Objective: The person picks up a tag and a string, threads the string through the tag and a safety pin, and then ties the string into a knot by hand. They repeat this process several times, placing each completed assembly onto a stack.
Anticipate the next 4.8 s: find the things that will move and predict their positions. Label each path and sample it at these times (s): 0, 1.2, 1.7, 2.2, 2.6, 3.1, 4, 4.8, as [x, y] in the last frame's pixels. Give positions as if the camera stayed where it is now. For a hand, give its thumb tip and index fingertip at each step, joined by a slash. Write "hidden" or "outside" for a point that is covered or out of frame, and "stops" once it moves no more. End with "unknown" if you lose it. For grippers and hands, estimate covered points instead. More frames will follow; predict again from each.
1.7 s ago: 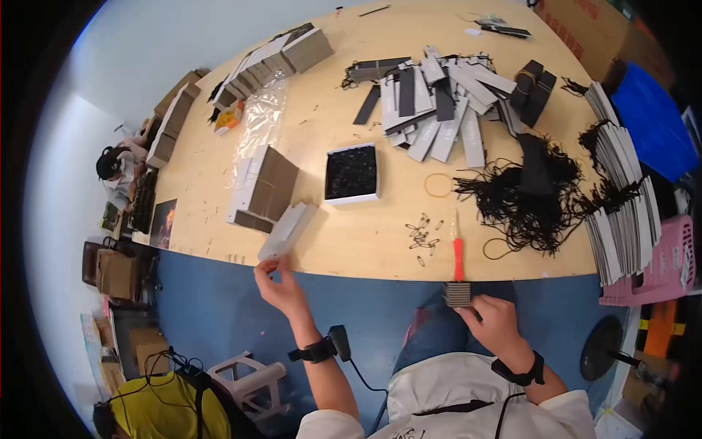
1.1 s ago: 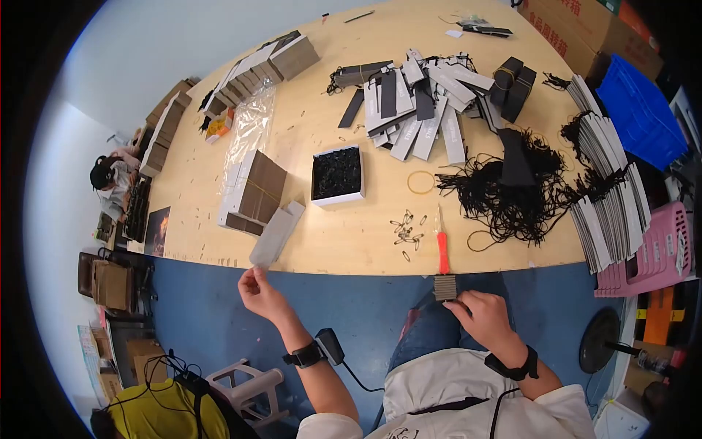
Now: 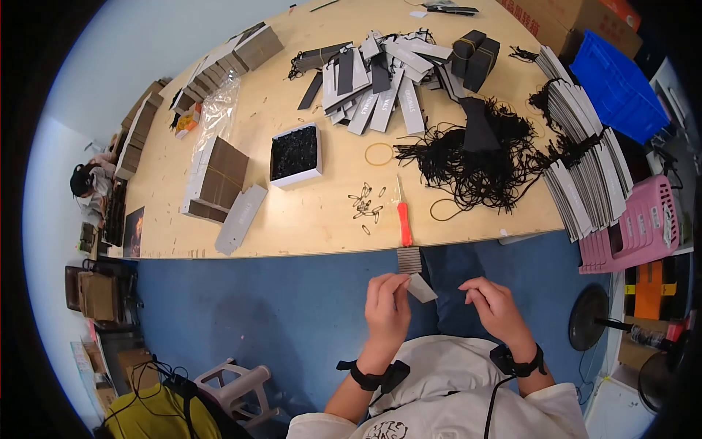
gray paper tag: [420, 288] [397, 273] hidden hidden hidden hidden [418, 326] hidden
black string: hidden [445, 293] [430, 305] [418, 294] [415, 300] [418, 311] [422, 324] [398, 302]
left hand: [403, 281]/[403, 277] [399, 284]/[387, 277] [426, 313]/[425, 304] [380, 296]/[379, 294] [387, 317]/[385, 315] [404, 331]/[404, 328] [407, 326]/[408, 323] [356, 302]/[355, 301]
right hand: [474, 292]/[466, 288] [449, 286]/[448, 286] [440, 304]/[438, 296] [452, 297]/[452, 295] [429, 309]/[425, 296] [424, 300]/[420, 298] [422, 329]/[412, 326] [425, 298]/[422, 297]

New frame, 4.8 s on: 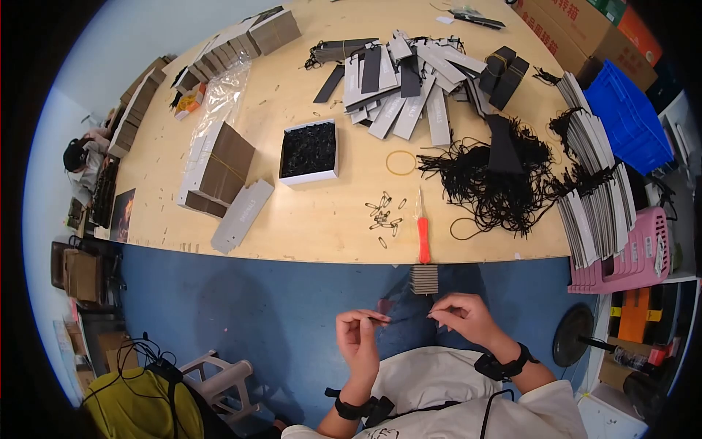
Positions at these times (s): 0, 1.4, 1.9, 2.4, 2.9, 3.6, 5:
black string: [409, 318] [431, 297] [455, 288] [459, 292] [460, 293] [462, 297] [458, 299]
left hand: [368, 317]/[366, 316] [422, 295]/[420, 292] [412, 302]/[411, 295] [419, 303]/[411, 297] [420, 300]/[416, 298] [417, 299]/[415, 301] [424, 304]/[419, 302]
right hand: [435, 315]/[431, 313] [431, 297]/[433, 292] [478, 284]/[482, 283] [484, 292]/[491, 290] [485, 293]/[494, 292] [487, 299]/[496, 298] [482, 299]/[491, 296]

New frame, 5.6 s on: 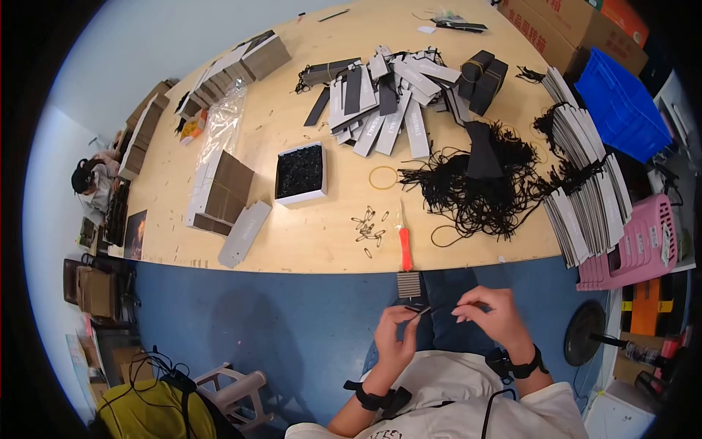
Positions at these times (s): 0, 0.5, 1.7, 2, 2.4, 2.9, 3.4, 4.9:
gray paper tag: [420, 313] [413, 312] [419, 309] [421, 307] [439, 325] [442, 335] [553, 243] [570, 214]
black string: [444, 308] [432, 323] [454, 317] [451, 318] [455, 320] [410, 289] [549, 204] hidden
left hand: [416, 317]/[411, 316] [423, 330]/[424, 329] [442, 333]/[444, 333] [441, 334]/[446, 332] [435, 327]/[440, 321] [427, 321]/[421, 321] [415, 328]/[419, 322] unknown
right hand: [461, 306]/[461, 304] [440, 325]/[444, 321] [458, 320]/[455, 309] [457, 322]/[452, 314] [478, 304]/[478, 303] [442, 355]/[456, 301] [546, 272]/[569, 238] unknown

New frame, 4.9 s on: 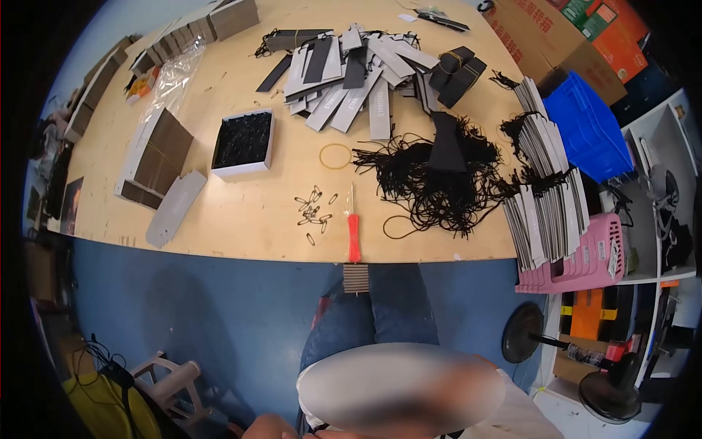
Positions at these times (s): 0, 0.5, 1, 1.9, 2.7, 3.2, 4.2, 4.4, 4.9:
black string: [398, 227] [398, 227] [398, 227] [398, 228] [461, 249] [477, 242] [451, 276] [450, 287] [443, 315]
small safety pin: hidden hidden hidden hidden [315, 233] [310, 241] [450, 298] [447, 303] [443, 319]

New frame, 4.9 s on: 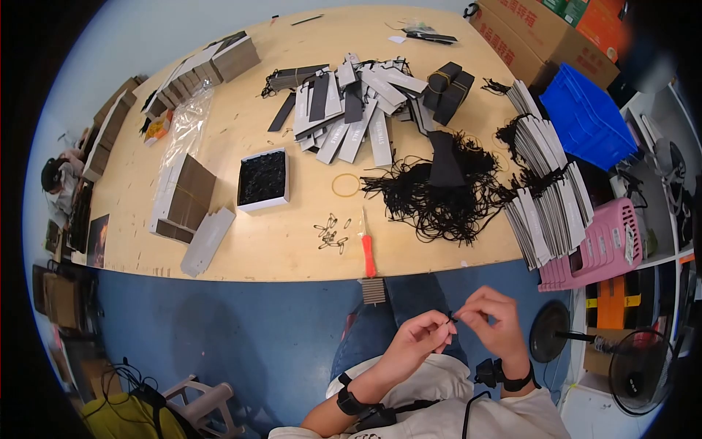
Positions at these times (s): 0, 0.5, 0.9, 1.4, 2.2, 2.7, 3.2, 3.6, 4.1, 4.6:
black string: [452, 317] [450, 322] [426, 317] [415, 303] [421, 292] [412, 299] [400, 304] [396, 304] [404, 301] [408, 301]
small safety pin: [451, 320] [448, 328] [400, 333] [373, 313] hidden hidden hidden hidden hidden hidden
left hand: [445, 328]/[449, 328] [445, 334]/[449, 338] [397, 335]/[399, 335] [372, 316]/[371, 315] [367, 305]/[361, 307] [367, 306]/[360, 305] [368, 309]/[359, 304] [365, 309]/[360, 304] [370, 310]/[360, 306] [371, 311]/[366, 311]
right hand: [465, 312]/[461, 302] [452, 320]/[449, 315] [456, 301]/[457, 300] [454, 296]/[454, 294] [455, 286]/[456, 286] [466, 277]/[462, 284] [430, 306]/[431, 300] [423, 308]/[425, 301] [425, 305]/[426, 300] [429, 301]/[431, 297]

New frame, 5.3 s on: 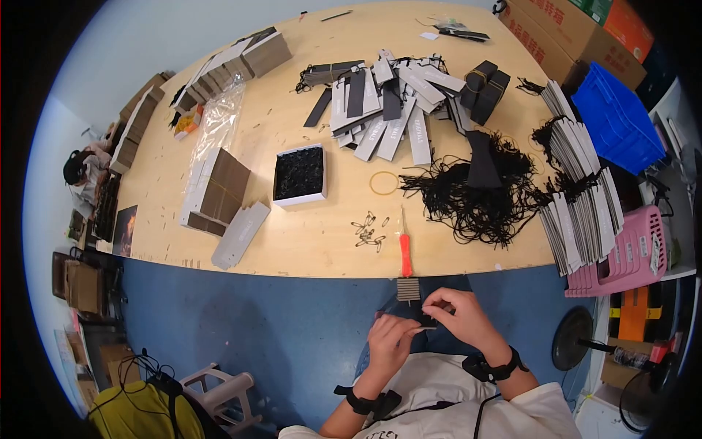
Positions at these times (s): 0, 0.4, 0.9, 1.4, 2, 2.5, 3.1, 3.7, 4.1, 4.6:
gray paper tag: [424, 328] [425, 328] [426, 337] [436, 344] [439, 345] [436, 339] [451, 328] [576, 215] [567, 226] [568, 227]
black string: [430, 314] [421, 316] [426, 326] [432, 324] [433, 331] [457, 327] [442, 299] [561, 177] [553, 195] [552, 195]
left hand: [414, 327]/[414, 326] [415, 327]/[414, 325] [420, 333]/[418, 334] [424, 347]/[427, 349] [424, 350]/[427, 348] [429, 341]/[430, 336] [430, 323]/[426, 322] [409, 316]/[405, 317] [408, 315]/[404, 316] [398, 317]/[396, 318]
right hand: [427, 309]/[429, 306] [426, 311]/[426, 308] [433, 328]/[437, 326] [435, 328]/[433, 322] [439, 332]/[432, 326] [473, 312]/[468, 312] [461, 314]/[469, 285] [568, 233]/[588, 213] [564, 245]/[580, 225] [519, 245]/[524, 238]

